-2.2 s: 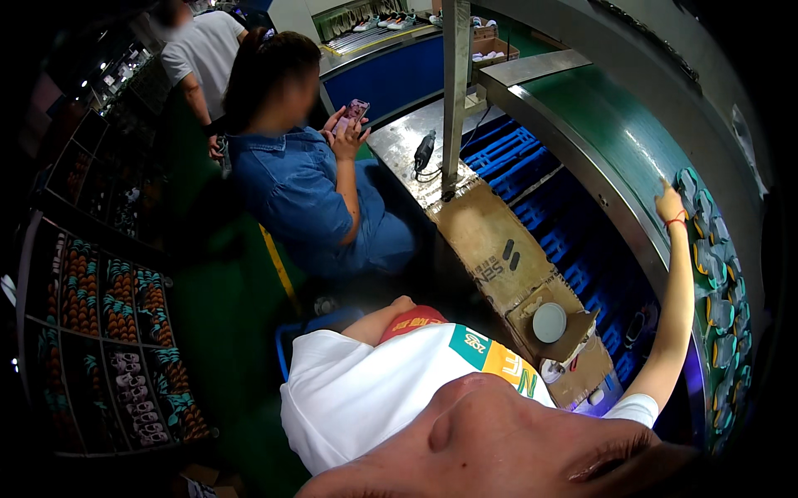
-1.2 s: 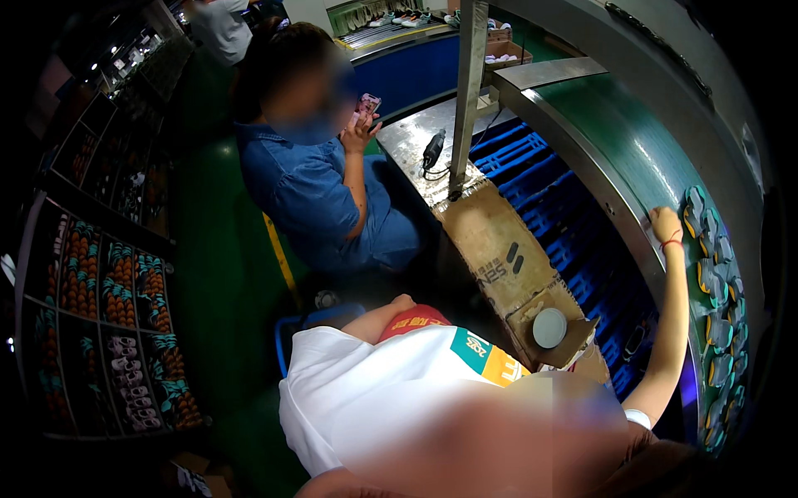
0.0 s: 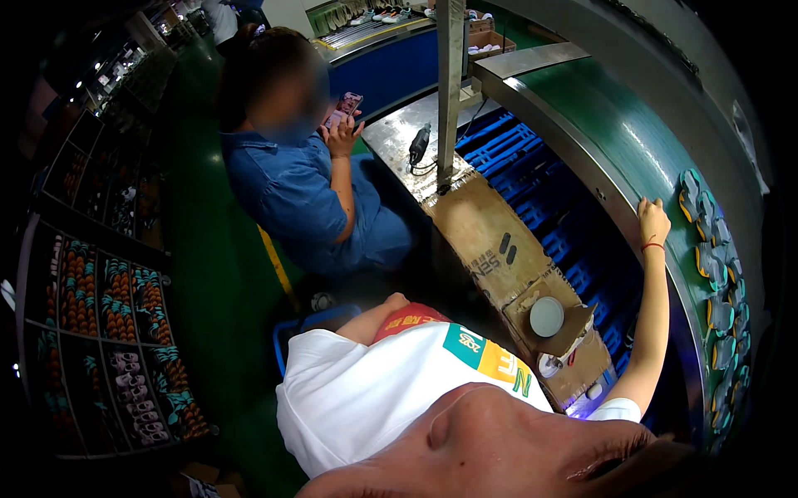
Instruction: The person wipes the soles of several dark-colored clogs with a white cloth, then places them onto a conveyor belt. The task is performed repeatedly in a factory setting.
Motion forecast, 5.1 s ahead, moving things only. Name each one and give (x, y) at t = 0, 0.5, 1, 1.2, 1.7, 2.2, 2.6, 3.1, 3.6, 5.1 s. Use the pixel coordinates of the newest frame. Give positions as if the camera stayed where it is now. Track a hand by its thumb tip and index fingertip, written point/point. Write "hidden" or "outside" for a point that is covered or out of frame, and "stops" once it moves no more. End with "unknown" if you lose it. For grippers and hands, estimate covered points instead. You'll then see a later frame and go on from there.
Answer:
right hand: (643, 198)/(647, 210) (645, 200)/(648, 213) (644, 200)/(648, 215) (644, 199)/(648, 215) (644, 200)/(647, 215) (646, 201)/(648, 216) (648, 203)/(650, 218) (652, 204)/(653, 220) (653, 207)/(654, 222) (658, 215)/(657, 229)

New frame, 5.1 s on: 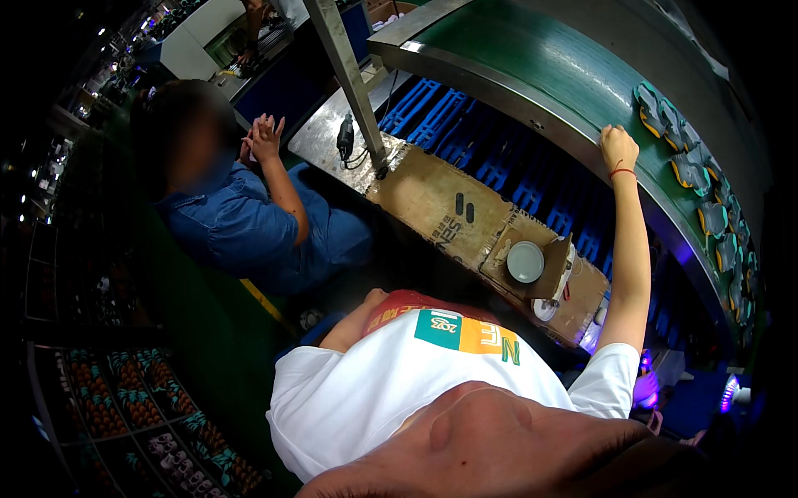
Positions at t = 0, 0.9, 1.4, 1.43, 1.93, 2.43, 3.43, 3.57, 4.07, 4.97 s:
right hand: (607, 125)/(611, 139) (611, 128)/(615, 142) (612, 131)/(616, 144) (612, 131)/(616, 143) (615, 132)/(619, 146) (618, 135)/(621, 148) (620, 137)/(622, 150) (619, 137)/(621, 150) (622, 138)/(623, 153) (625, 143)/(626, 157)

